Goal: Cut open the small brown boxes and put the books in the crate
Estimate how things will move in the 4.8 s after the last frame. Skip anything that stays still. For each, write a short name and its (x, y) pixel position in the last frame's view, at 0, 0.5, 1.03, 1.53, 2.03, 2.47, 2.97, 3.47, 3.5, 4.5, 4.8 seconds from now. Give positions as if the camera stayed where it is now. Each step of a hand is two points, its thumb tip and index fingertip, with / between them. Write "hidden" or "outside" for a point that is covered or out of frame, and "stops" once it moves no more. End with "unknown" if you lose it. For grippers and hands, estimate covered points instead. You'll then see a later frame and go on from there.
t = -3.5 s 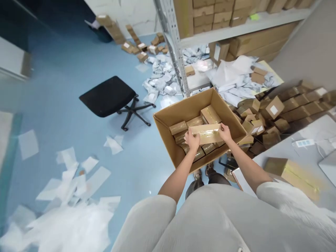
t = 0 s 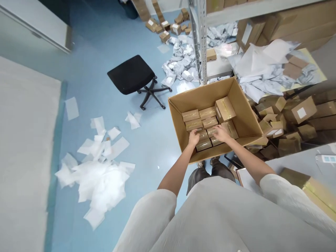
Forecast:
small brown box with white and teal label: (194, 125) (194, 125) (194, 125) (193, 128) (198, 127) (204, 121) (215, 122) (252, 156) (255, 160) (264, 206) (264, 206)
left hand: (199, 134)/(198, 130) (199, 135)/(197, 132) (199, 134)/(196, 129) (200, 137)/(198, 132) (197, 133)/(192, 128) (197, 124)/(193, 119) (203, 121)/(200, 109) (239, 144)/(240, 129) (242, 147)/(242, 132) (250, 199)/(256, 183) (249, 195)/(257, 182)
right hand: (214, 133)/(212, 128) (205, 131)/(204, 126) (202, 130)/(200, 124) (202, 131)/(199, 126) (208, 131)/(205, 126) (215, 129)/(212, 120) (225, 134)/(232, 118) (258, 169)/(277, 160) (260, 173)/(279, 164) (265, 218)/(278, 209) (275, 220)/(282, 212)

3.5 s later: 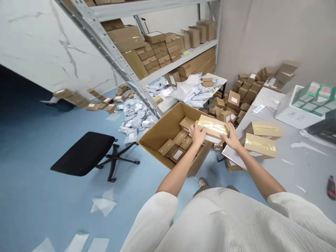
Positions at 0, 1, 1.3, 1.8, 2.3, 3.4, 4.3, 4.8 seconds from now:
small brown box with white and teal label: (213, 128) (248, 155) (249, 156) (251, 149) (256, 139) (249, 140) (243, 142) (240, 139)
left hand: (203, 128)/(197, 121) (241, 161)/(236, 148) (240, 160)/(237, 147) (242, 152)/(240, 141) (247, 143)/(245, 133) (240, 141)/(239, 129) (240, 153)/(241, 141) (234, 148)/(240, 140)
right hand: (222, 134)/(226, 122) (256, 163)/(258, 152) (262, 159)/(263, 152) (260, 151)/(263, 142) (265, 143)/(267, 134) (256, 148)/(256, 143) (252, 149)/(249, 153) (246, 150)/(245, 144)

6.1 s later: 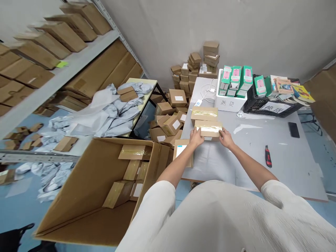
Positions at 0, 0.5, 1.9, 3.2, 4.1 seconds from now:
small taped brown box with white label: (208, 130) (215, 132) (216, 145) (203, 152) (205, 142)
small brown box with white and teal label: (183, 152) (183, 152) (183, 152) (185, 152) (187, 141)
left hand: (203, 138)/(200, 128) (207, 143)/(207, 134) (217, 159)/(216, 149) (187, 165)/(188, 151) (191, 140)/(191, 133)
right hand: (220, 136)/(218, 131) (226, 138)/(226, 129) (225, 144)/(225, 136) (208, 157)/(215, 154) (214, 138)/(218, 136)

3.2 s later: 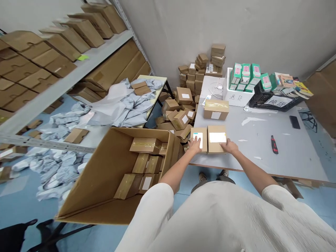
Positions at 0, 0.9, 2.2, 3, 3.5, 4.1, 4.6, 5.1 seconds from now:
small taped brown box with white label: (217, 139) (218, 130) stops
small brown box with white and teal label: (198, 139) (200, 130) stops
small brown box with yellow tape and white label: (216, 109) (216, 109) (240, 115) (257, 130) (259, 136) (256, 135) (253, 132) (251, 131)
left hand: (202, 151)/(202, 139) (205, 129)/(204, 123) (231, 122)/(231, 119) (249, 137)/(246, 133) (249, 142)/(248, 139) (259, 142)/(259, 137) (256, 136)/(254, 132) (252, 132)/(247, 126)
right hand: (221, 143)/(227, 142) (225, 126)/(228, 125) (245, 125)/(246, 122) (266, 136)/(266, 132) (270, 139)/(268, 136) (268, 138)/(266, 136) (267, 134)/(262, 132) (258, 134)/(258, 129)

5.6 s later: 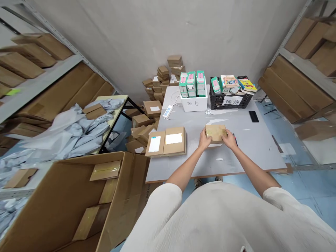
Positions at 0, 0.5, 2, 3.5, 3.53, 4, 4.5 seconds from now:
small brown box with yellow tape and white label: (215, 134) (209, 134) (212, 140) (212, 143) (212, 143) (213, 139) (213, 138)
left hand: (210, 138)/(206, 127) (214, 137)/(213, 130) (202, 140)/(198, 134) (201, 134)/(196, 134) (201, 133)/(197, 133) (200, 131)/(197, 130) (201, 136)/(200, 134)

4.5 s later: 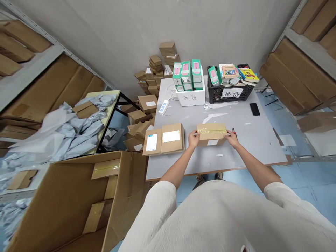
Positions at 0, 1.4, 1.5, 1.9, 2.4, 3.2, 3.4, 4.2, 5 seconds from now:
red and black utility knife: (234, 132) (235, 134) (236, 133) (225, 125) (203, 136) (202, 136) (202, 136) (202, 135) (212, 132)
left hand: (199, 133)/(199, 130) (199, 137)/(197, 133) (199, 137)/(197, 133) (200, 136)/(198, 132) (201, 138)/(200, 133) (202, 137)/(200, 132) (202, 137)/(200, 132) (202, 137)/(200, 132) (204, 140)/(205, 133)
right hand: (223, 135)/(223, 131) (234, 141)/(235, 137) (234, 139)/(236, 135) (228, 129)/(225, 127) (212, 136)/(209, 134) (212, 135)/(209, 134) (212, 135)/(209, 134) (213, 134)/(210, 134) (218, 134)/(215, 134)

